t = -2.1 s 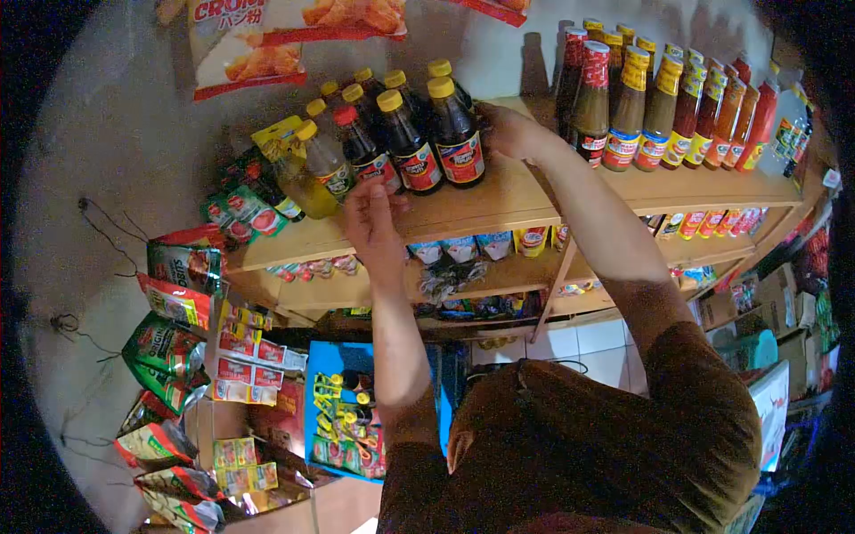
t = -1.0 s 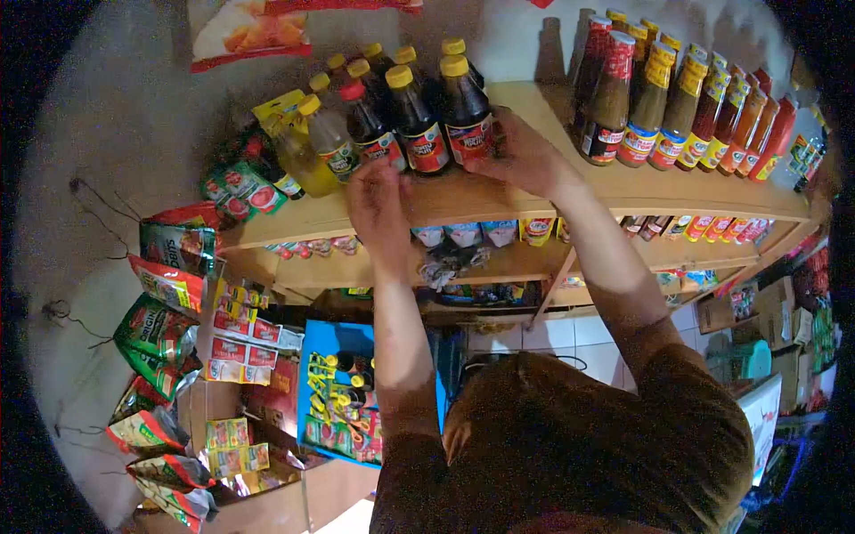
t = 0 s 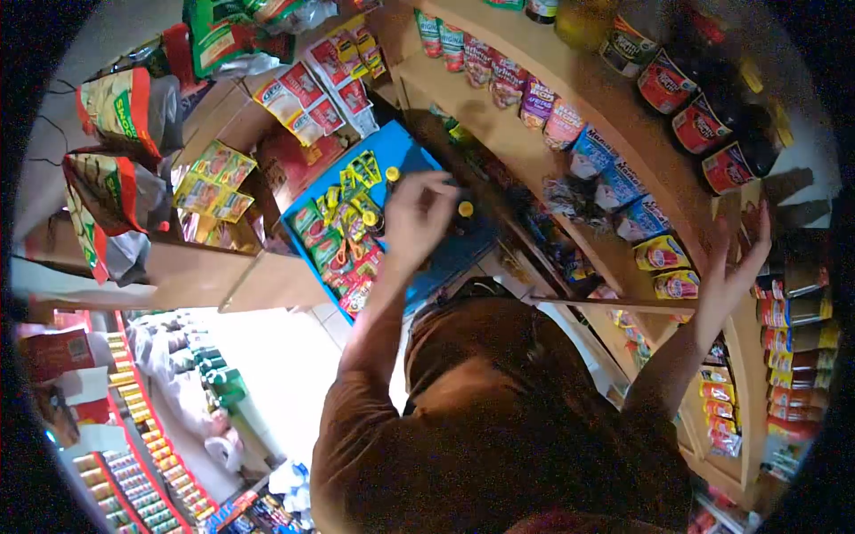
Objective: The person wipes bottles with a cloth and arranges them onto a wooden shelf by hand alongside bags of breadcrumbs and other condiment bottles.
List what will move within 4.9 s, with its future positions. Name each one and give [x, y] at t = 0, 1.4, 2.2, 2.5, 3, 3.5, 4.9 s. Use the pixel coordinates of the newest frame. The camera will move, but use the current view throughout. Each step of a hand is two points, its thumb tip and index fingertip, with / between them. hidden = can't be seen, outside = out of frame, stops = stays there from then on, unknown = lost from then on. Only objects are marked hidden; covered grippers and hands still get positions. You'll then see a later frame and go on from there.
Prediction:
dark sauce bottle with yellow cap and orange label: hidden [795, 263] [769, 211] [765, 207] stops
dark sauce bottle with yellow cap and orange label: [395, 184] hidden hidden hidden hidden [414, 186] [793, 294]
left hand: [452, 193]/[442, 180] [811, 269]/[816, 225] [787, 231]/[791, 188] [782, 223]/[785, 184] unknown
right hand: [730, 222]/[762, 203] [739, 319]/[752, 297] [729, 278]/[753, 265] [730, 281]/[752, 266] [729, 279]/[750, 267] [728, 273]/[743, 257] [742, 310]/[757, 306]

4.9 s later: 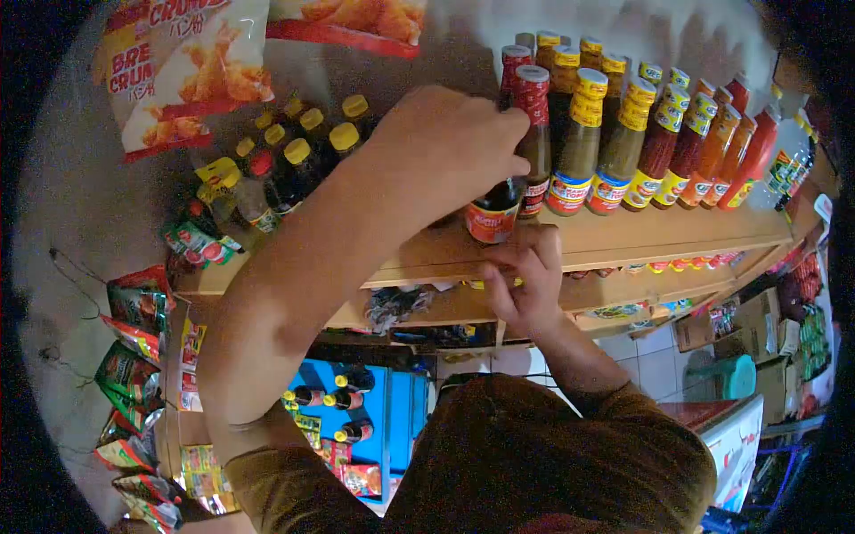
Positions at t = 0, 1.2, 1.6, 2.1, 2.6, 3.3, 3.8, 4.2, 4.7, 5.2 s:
dark sauce bottle with yellow cap and orange label: [497, 198] [476, 163] [455, 141] [429, 126] [419, 119] stops
dark sauce bottle with yellow cap and orange label: [306, 396] [306, 396] [306, 396] [306, 396] [306, 396] hidden hidden hidden [289, 400] [288, 403]
left hand: [512, 169]/[494, 139] [490, 137]/[465, 107] [462, 107]/[441, 89] [434, 63]/[406, 48] [425, 65]/[395, 42] [398, 162]/[396, 113] [421, 155]/[420, 112] [405, 212]/[376, 141] [283, 394]/[268, 394] [276, 401]/[270, 409]
right hand: [491, 268]/[494, 250] [451, 251]/[466, 204] [453, 251]/[463, 207] [449, 251]/[459, 208] [449, 254]/[455, 214] [433, 270]/[429, 225] [431, 278]/[430, 222] [434, 278]/[427, 227] [440, 254]/[436, 217] [438, 259]/[438, 223]

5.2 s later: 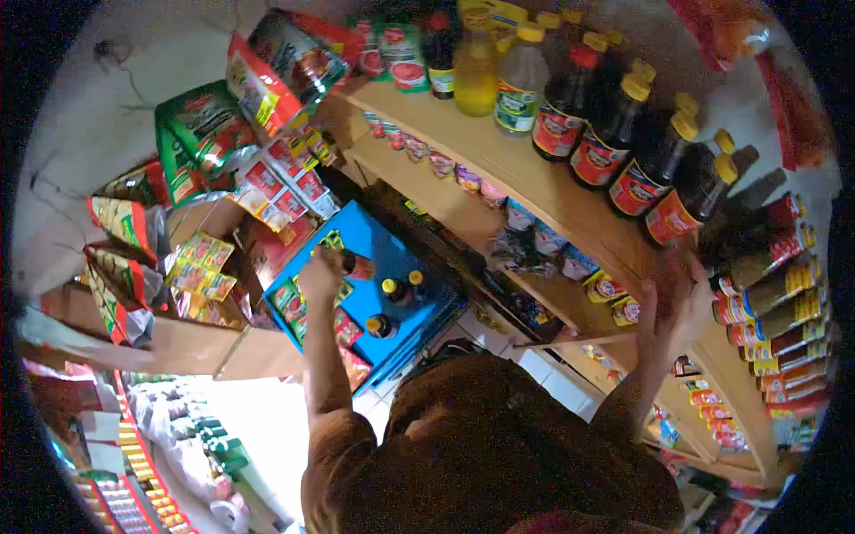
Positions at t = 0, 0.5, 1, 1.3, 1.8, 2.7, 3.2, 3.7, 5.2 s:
dark sauce bottle with yellow cap and orange label: [705, 158] [705, 158] [705, 158] [705, 158] [705, 158] [705, 158] [706, 172] [707, 176] [712, 153]
dark sauce bottle with yellow cap and orange label: [350, 263] [455, 271] [728, 137] [798, 166] [718, 124] hidden hidden hidden hidden
left hand: [339, 252]/[324, 254] [408, 247]/[404, 216] [764, 78]/[728, 38] unknown
right hand: [650, 279]/[677, 256] [638, 294]/[666, 268] [639, 306]/[669, 278] [639, 311]/[669, 276] [645, 311]/[674, 276] [646, 301]/[676, 271] [641, 301]/[670, 272] [644, 302]/[674, 271] [642, 288]/[671, 255]

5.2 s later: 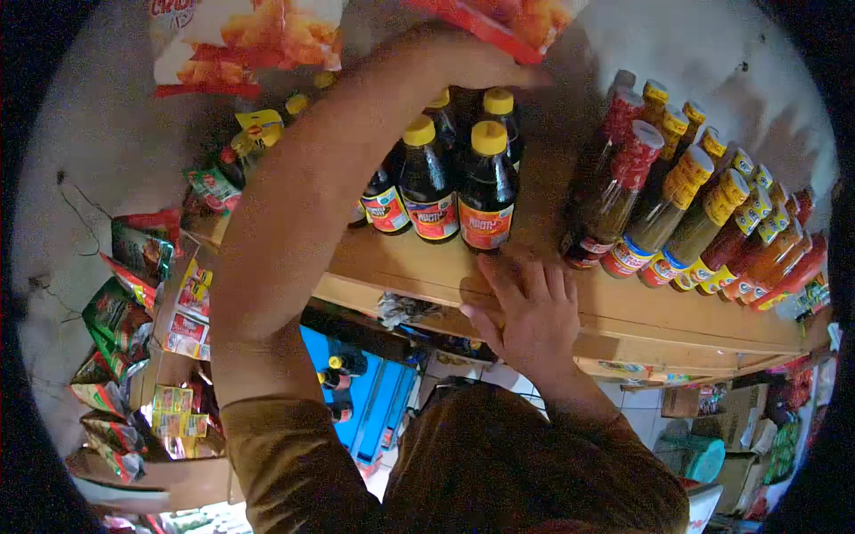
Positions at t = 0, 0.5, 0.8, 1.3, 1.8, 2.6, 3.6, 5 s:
dark sauce bottle with yellow cap and orange label: [341, 411] [341, 411] [341, 411] [341, 411] [341, 411] [331, 411] [564, 287] [555, 230]
left hand: [536, 114]/[503, 89] [555, 87]/[525, 61] [555, 85]/[528, 57] [553, 93]/[531, 53] [234, 368]/[212, 315] [322, 407]/[313, 410] [573, 231]/[556, 223] [575, 209]/[568, 152]
right hand: [472, 306]/[490, 258] [469, 305]/[490, 255] [471, 303]/[491, 254] [474, 305]/[490, 255] [473, 313]/[486, 260] [472, 303]/[489, 260] [526, 352]/[541, 326] [508, 311]/[540, 264]

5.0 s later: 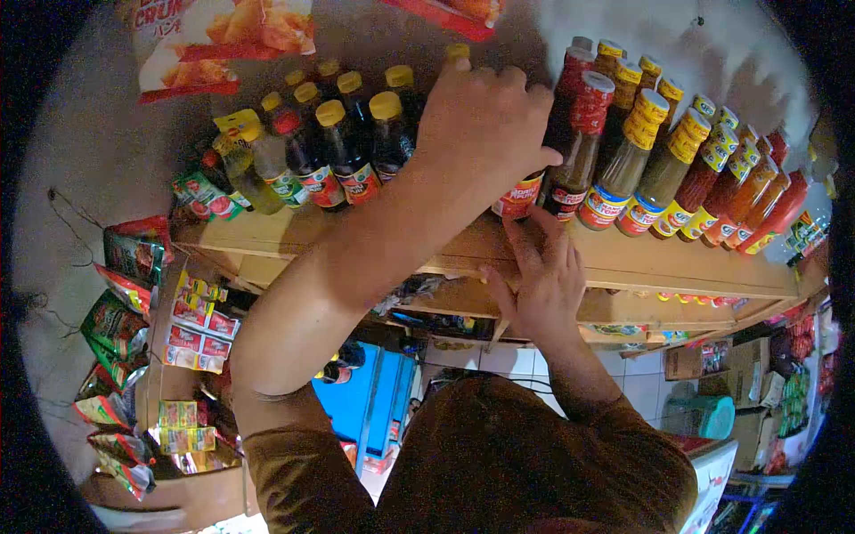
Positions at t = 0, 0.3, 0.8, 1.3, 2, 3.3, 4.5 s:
dark sauce bottle with yellow cap and orange label: [522, 180] [508, 175] [508, 175] [508, 175] [508, 175] [508, 175] [519, 159]
dark sauce bottle with yellow cap and orange label: [334, 372] [334, 372] [334, 372] [328, 372] [231, 317] [514, 83] [516, 91]
left hand: [540, 160]/[525, 108] [547, 185]/[550, 109] [403, 502]/[425, 467] [323, 375]/[309, 364] [178, 340]/[193, 338] [521, 37]/[526, 2] [527, 134]/[527, 92]
right hand: [491, 268]/[515, 218] [489, 268]/[513, 218] [483, 270]/[497, 224] [499, 252]/[504, 215] [487, 265]/[505, 222] [493, 260]/[514, 219] [490, 260]/[512, 217]

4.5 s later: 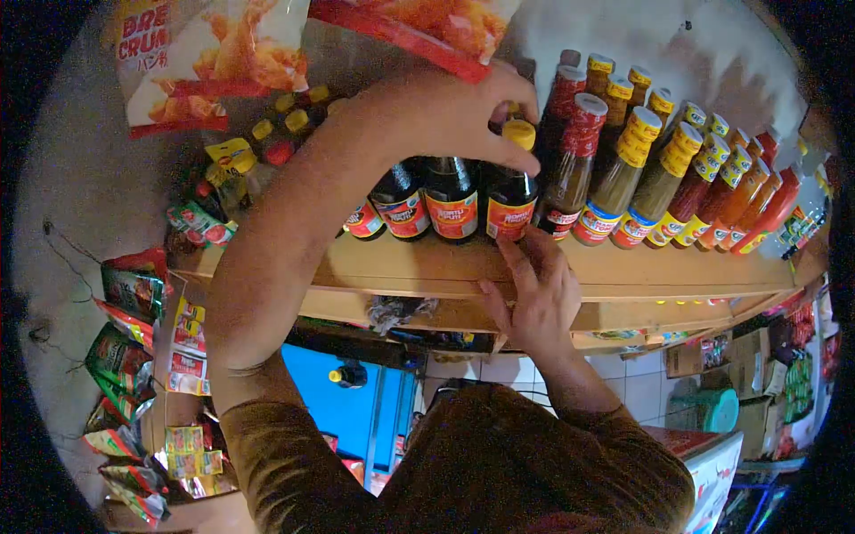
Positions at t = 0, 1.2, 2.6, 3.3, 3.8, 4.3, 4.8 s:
dark sauce bottle with yellow cap and orange label: [349, 375] [349, 375] [275, 202] [498, 49] [521, 85] [496, 83] [491, 85]
left hand: [520, 161]/[519, 117] [309, 332]/[287, 324] [192, 273]/[201, 245] [441, 13]/[425, 14] [553, 51]/[507, 52] [526, 47]/[486, 46] [546, 53]/[508, 48]

